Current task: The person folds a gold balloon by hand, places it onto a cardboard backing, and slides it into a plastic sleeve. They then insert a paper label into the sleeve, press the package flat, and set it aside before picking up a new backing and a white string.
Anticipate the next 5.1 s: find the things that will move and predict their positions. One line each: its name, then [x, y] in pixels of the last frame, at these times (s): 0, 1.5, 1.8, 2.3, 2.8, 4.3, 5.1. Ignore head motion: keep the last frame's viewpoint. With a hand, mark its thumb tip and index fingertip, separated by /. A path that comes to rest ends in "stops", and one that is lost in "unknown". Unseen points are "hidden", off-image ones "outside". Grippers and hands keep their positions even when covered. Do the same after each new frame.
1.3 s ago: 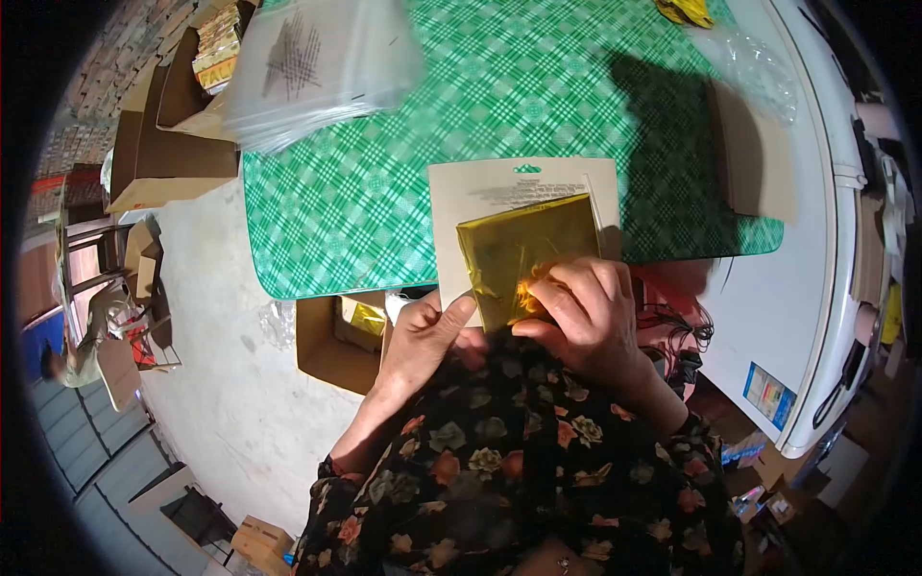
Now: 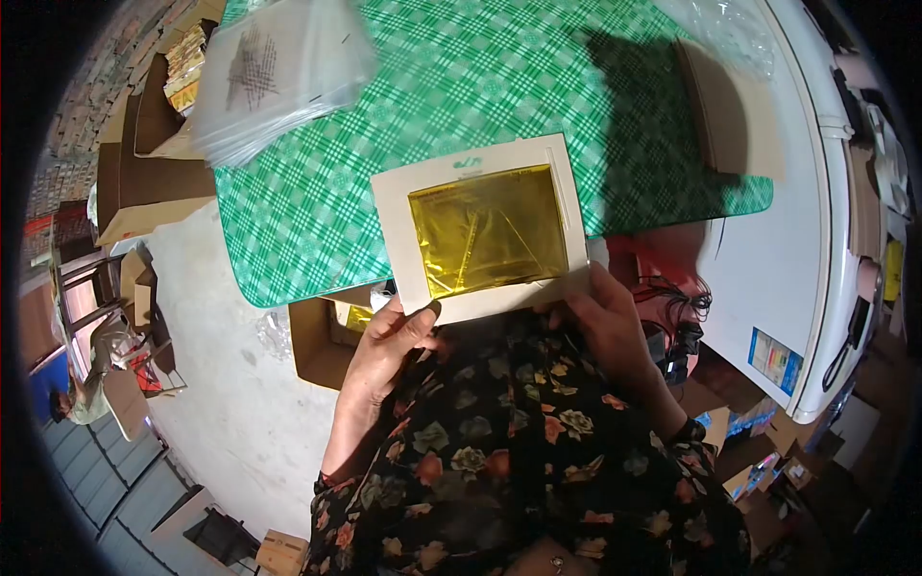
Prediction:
cardboard backing in clear plastic sleeve: [483, 230] [482, 197] [484, 129] [500, 79] [494, 76] [521, 100] [514, 101]
folded gold foil balloon: [487, 232] [487, 204] [487, 130] [505, 87] [501, 86] [527, 114] [519, 113]
left hand: [429, 309]/[436, 291] [430, 287]/[442, 297] [429, 231]/[438, 255] [492, 179]/[495, 129] [519, 157]/[535, 111] [521, 124]/[529, 61] [487, 61]/[498, 37]
right hand: [567, 291]/[553, 278] [571, 264]/[563, 267] [611, 202]/[614, 201] [525, 234]/[531, 185] [518, 228]/[525, 184] [510, 259]/[523, 199] [468, 262]/[482, 191]

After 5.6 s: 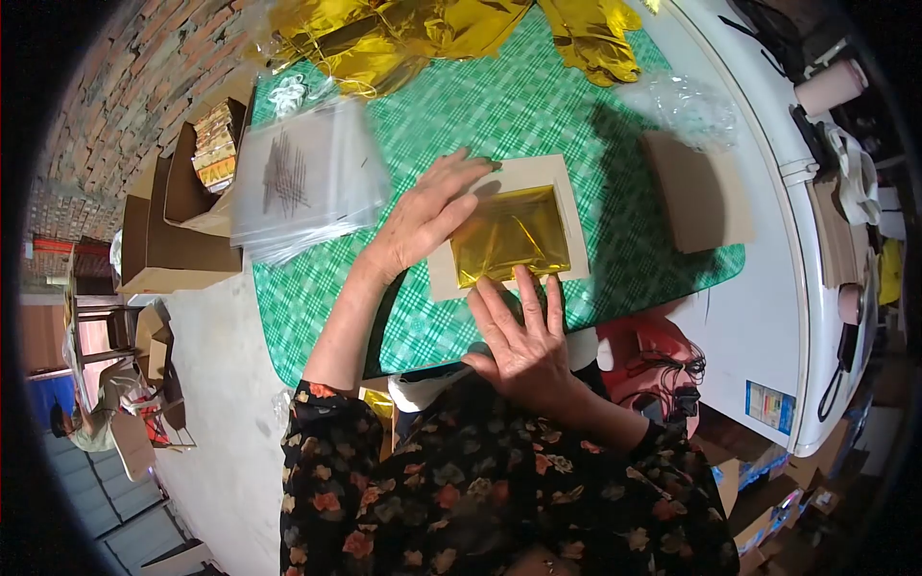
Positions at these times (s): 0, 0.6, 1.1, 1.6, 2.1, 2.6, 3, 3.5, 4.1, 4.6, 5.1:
cardboard backing in clear plastic sleeve: [507, 229] [509, 222] [505, 217] [512, 212] stops
folded gold foil balloon: [509, 236] [509, 228] [505, 219] [509, 212] stops
left hand: [478, 200]/[486, 168] [483, 202]/[488, 161] [482, 204]/[490, 163] [484, 208]/[494, 173] [485, 209]/[492, 176] [487, 213]/[497, 186] [491, 219]/[500, 187] [526, 227]/[535, 180] unknown
right hand: [465, 357]/[479, 297] [473, 354]/[478, 291] [479, 340]/[475, 284] [493, 332]/[494, 272] [500, 327]/[527, 256] [498, 321]/[521, 246] [502, 318]/[525, 245] [508, 313]/[529, 243] [506, 336]/[539, 266] [493, 355]/[515, 295] [739, 565]/outside

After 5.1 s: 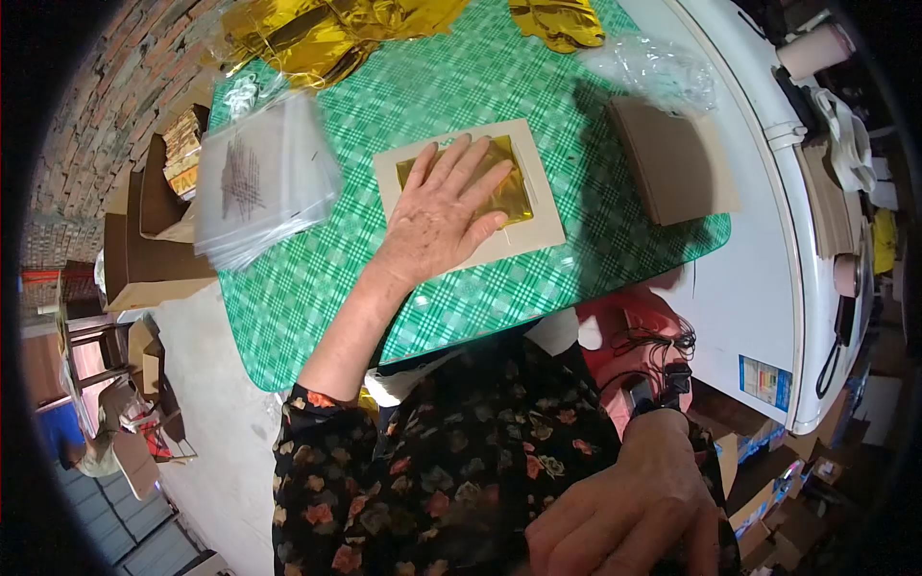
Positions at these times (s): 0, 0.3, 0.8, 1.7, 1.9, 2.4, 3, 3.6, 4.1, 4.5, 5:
cardboard backing in clear plastic sleeve: [468, 196] [468, 197] [467, 206] [465, 222] [464, 225] [459, 263] stops
folded gold foil balloon: [464, 189] [464, 188] [462, 198] [459, 217] [459, 216] [456, 256] stops
right hand: outside [568, 319]/[576, 294] [558, 343]/[560, 323] [545, 346]/[555, 345] [513, 449]/[521, 447] [607, 353]/[605, 322] [557, 327]/[549, 310] [551, 323]/[549, 313] [547, 311]/[556, 314] [542, 306]/[553, 311] [537, 305]/[550, 308]

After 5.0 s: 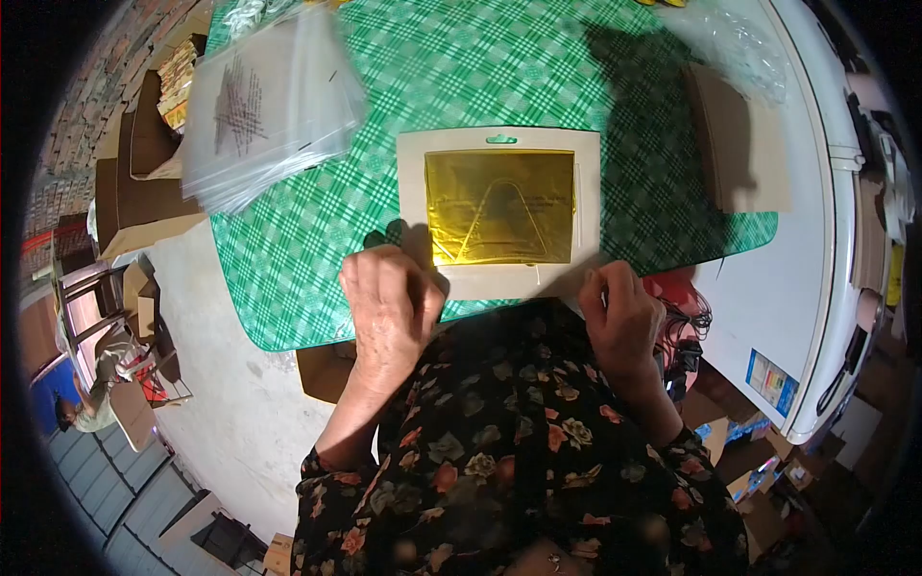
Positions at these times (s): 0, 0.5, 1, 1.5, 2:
cardboard backing in clear plastic sleeve: [500, 213] [492, 229] [479, 238] [423, 275] [394, 184]
folded gold foil balloon: [500, 207] [491, 220] [476, 230] [419, 274] [396, 190]
left hand: [422, 280]/[414, 268] [402, 301]/[404, 263] [452, 364]/[447, 348] [398, 350]/[410, 344] [328, 257]/[320, 244]
right hand: [587, 277]/[600, 282] [614, 280]/[624, 274] [568, 306]/[567, 326] [532, 330]/[544, 338] [520, 203]/[513, 168]

